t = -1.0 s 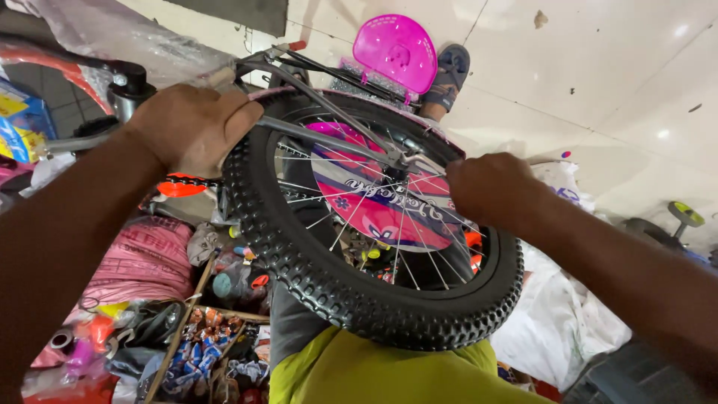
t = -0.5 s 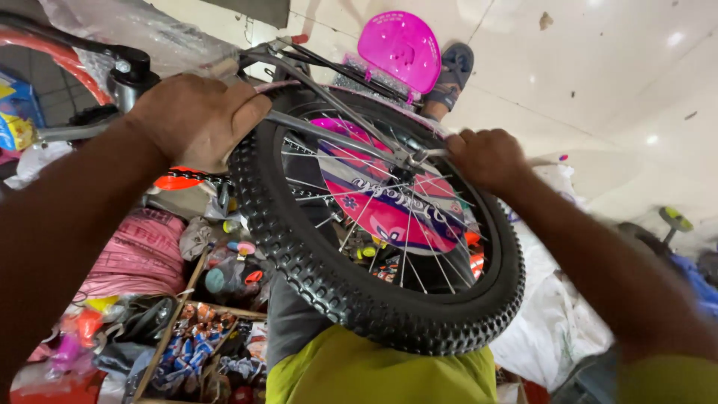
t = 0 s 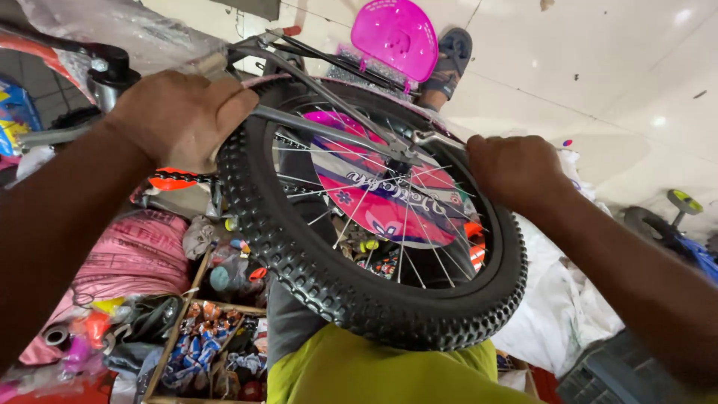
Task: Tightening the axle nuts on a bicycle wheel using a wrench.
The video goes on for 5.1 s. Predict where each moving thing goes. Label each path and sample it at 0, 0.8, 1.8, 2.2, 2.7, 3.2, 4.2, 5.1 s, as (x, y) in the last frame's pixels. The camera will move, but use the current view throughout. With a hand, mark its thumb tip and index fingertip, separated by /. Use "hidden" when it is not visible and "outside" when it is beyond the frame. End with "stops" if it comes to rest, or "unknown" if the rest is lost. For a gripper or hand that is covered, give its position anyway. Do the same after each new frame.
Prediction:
silver L-shaped socket wrench: (460, 145) (438, 135) (429, 156) (441, 157) (480, 156) (482, 148) (474, 146) (467, 161)
left hand: (213, 163)/(247, 102) (222, 161)/(248, 102) (223, 165)/(241, 104) (236, 162)/(242, 107) (228, 153)/(241, 96) (234, 158)/(242, 98) (222, 154)/(240, 95) (224, 155)/(235, 102)
right hand: (477, 161)/(485, 158) (450, 136)/(448, 126) (449, 195)/(463, 191) (468, 200)/(475, 188) (512, 176)/(499, 155) (515, 167)/(502, 149) (500, 160)/(482, 140) (500, 180)/(481, 154)

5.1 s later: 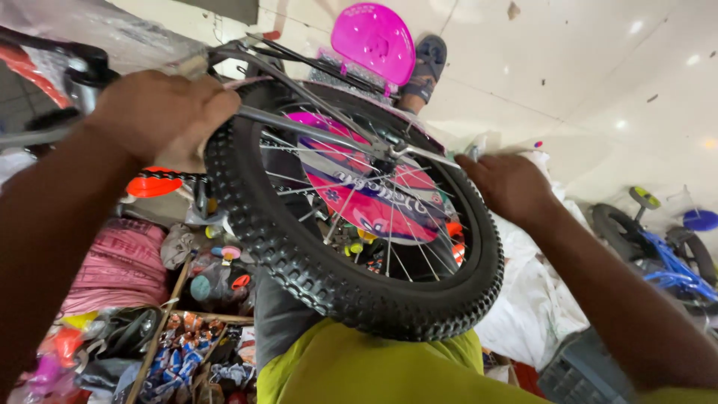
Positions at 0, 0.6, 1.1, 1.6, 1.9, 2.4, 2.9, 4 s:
silver L-shaped socket wrench: (449, 163) (404, 124) (369, 93) (380, 91) (421, 33) (451, 143) (429, 129) (436, 142)
left hand: (206, 161)/(217, 108) (208, 163)/(224, 103) (202, 173)/(215, 106) (207, 154)/(218, 102) (197, 141)/(216, 97) (199, 150)/(216, 99) (205, 138)/(224, 95) (207, 157)/(226, 103)
right hand: (482, 181)/(462, 156) (267, 114)/(254, 106) (339, 52)/(330, 44) (375, 97)/(375, 88) (409, 29)/(411, 19) (453, 153)/(458, 146) (437, 131)/(434, 125) (430, 148)/(444, 148)

